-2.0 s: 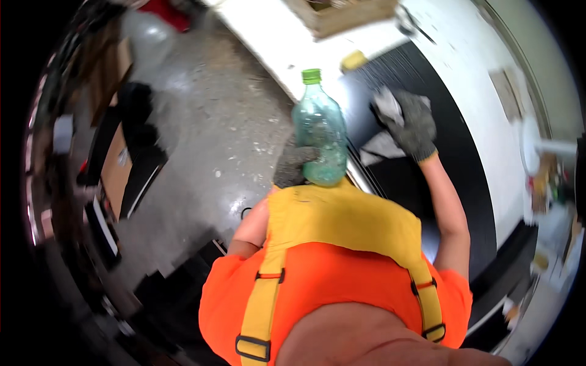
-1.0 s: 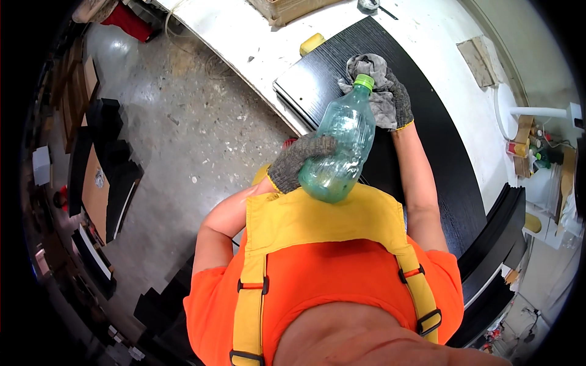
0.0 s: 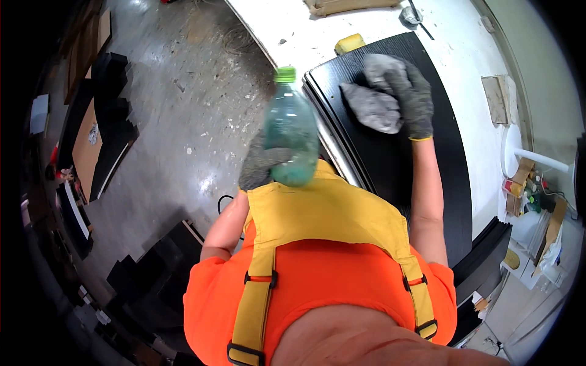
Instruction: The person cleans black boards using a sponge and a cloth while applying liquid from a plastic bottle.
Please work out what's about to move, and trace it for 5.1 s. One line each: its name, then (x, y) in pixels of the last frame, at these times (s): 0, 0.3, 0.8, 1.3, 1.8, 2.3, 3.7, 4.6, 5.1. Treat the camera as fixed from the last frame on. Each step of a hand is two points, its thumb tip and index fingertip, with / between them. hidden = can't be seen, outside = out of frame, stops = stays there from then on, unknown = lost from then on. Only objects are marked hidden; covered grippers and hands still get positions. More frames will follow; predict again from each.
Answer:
green plastic bottle: (291, 131) (237, 132) (245, 121) (248, 120) (250, 114) (244, 78) (439, 116) (443, 109) (458, 131)
gray cloth: (376, 95) (348, 77) (377, 70) (410, 50) (390, 55) (428, 108) (453, 250) (452, 242) (400, 280)
left hand: (290, 154)/(293, 123) (240, 149)/(238, 125) (245, 141)/(246, 117) (247, 138)/(248, 114) (249, 133)/(246, 107) (233, 95)/(236, 79) (430, 135)/(440, 118) (434, 126)/(439, 112) (446, 144)/(453, 135)
right hand: (385, 74)/(382, 63) (351, 55)/(360, 52) (370, 51)/(375, 49) (417, 37)/(422, 36) (398, 37)/(401, 35) (442, 103)/(445, 96) (462, 254)/(464, 256) (460, 246)/(468, 243) (403, 279)/(411, 279)

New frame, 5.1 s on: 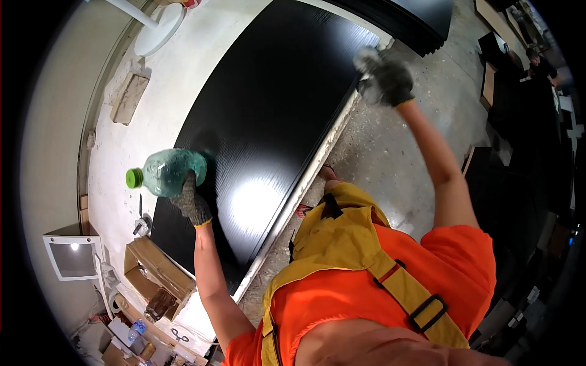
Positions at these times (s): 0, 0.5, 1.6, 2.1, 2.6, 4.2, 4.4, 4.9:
green plastic bottle: (170, 172) (170, 172) (165, 219) (175, 240) (184, 239) stops
gray cloth: (368, 74) (369, 69) (251, 246) (289, 199) (248, 274) (250, 231) (243, 243) (246, 246)
left hand: (188, 173)/(178, 165) (191, 173)/(177, 163) (183, 223)/(168, 219) (190, 243)/(177, 233) (185, 241)/(174, 230) (187, 239)/(171, 226) stops
right hand: (365, 73)/(360, 57) (361, 54)/(366, 54) (265, 242)/(251, 236) (293, 198)/(277, 194) (257, 275)/(240, 276) (238, 219)/(234, 211) (226, 235)/(216, 227) (236, 242)/(225, 238)

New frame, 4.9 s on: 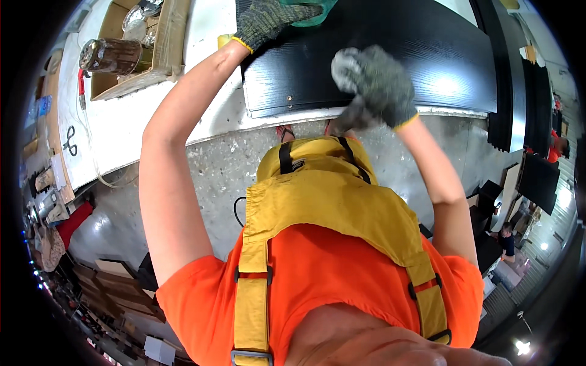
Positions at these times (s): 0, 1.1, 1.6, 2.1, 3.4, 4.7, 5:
green plastic bottle: (310, 10) outside (400, 3) outside (314, 103) (167, 102) (169, 97)
gray cloth: (349, 88) (395, 82) (425, 104) (488, 109) (424, 12) (260, 62) outside
left hand: (316, 11)/outside (322, 11)/outside (370, 19)/outside (333, 24)/(323, 5) (313, 134)/(278, 118) (197, 102)/(170, 114) (230, 82)/(208, 79)
right hand: (346, 75)/(340, 59) (391, 92)/(396, 82) (431, 107)/(428, 94) (484, 104)/(489, 97) (430, 7)/outside (265, 56)/(244, 53) outside

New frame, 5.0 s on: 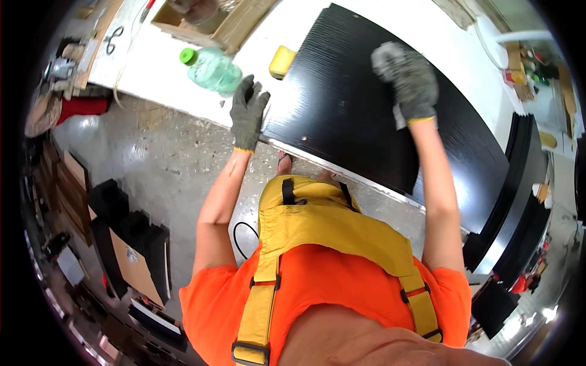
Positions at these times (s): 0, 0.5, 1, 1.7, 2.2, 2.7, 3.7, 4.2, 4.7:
gray cloth: (389, 73) (480, 168) (341, 164) (454, 153) stops
yellow sponge: (281, 61) (281, 61) (268, 59) (355, 124) (353, 124) (243, 139) outside (363, 4) (461, 80)
left hand: (262, 93)/(247, 79) (271, 65)/(267, 46) (260, 62)/(257, 47) (318, 107)/(354, 88) (343, 126)/(342, 101) (359, 158)/(376, 146) (367, 177)/(380, 161) (365, 178)/(382, 166) (358, 177)/(376, 163)
right hand: (380, 67)/(381, 52) (489, 154)/(495, 150) (302, 163)/(301, 141) (389, 124)/(397, 98) (355, 134)/(368, 91) (271, 134)/(259, 105) (316, 2)/outside (355, 7)/(370, 9) (453, 78)/(455, 81)

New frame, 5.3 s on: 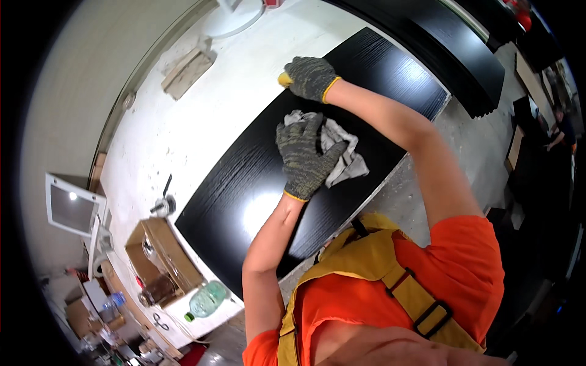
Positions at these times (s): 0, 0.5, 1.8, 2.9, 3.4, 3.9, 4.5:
gray cloth: (331, 146) (314, 124) (316, 128) (280, 151) (231, 215) (243, 229) (238, 222)
yellow sponge: (286, 80) (379, 22) (451, 96) (364, 203) (359, 209) (297, 269) (346, 223)
left hand: (341, 144)/(323, 119) (323, 148)/(321, 120) (320, 137)/(302, 103) (278, 156)/(271, 133) (224, 221)/(218, 207) stops
right hand: (291, 83)/(291, 82) (380, 22)/(384, 22) (448, 98)/(452, 88) (361, 212)/(367, 190) (349, 216)/(355, 201) (295, 281)/(285, 270) (337, 232)/(332, 223)

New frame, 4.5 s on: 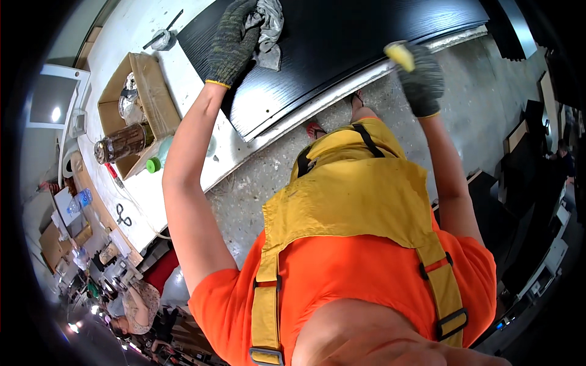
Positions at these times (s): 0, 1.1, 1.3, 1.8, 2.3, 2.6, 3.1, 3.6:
gray cloth: (267, 29) (264, 62) (348, 74) (467, 32) (455, 41) (404, 68) (252, 178) (272, 80)
yellow sponge: (399, 56) (443, 28) (490, 46) (494, 103) (505, 60) (455, 2) outside outside
left hand: (255, 27)/(252, 4) (267, 60)/(257, 38) (337, 93)/(350, 66) (466, 27)/(482, 30) (462, 36)/(472, 37) (416, 62)/(420, 58) (242, 151)/(241, 148) (258, 79)/(238, 52)
right hand: (385, 64)/(384, 51) (439, 32)/(449, 27) (486, 42)/(492, 46) (495, 100)/(496, 100) (507, 63)/(507, 58) outside outside outside

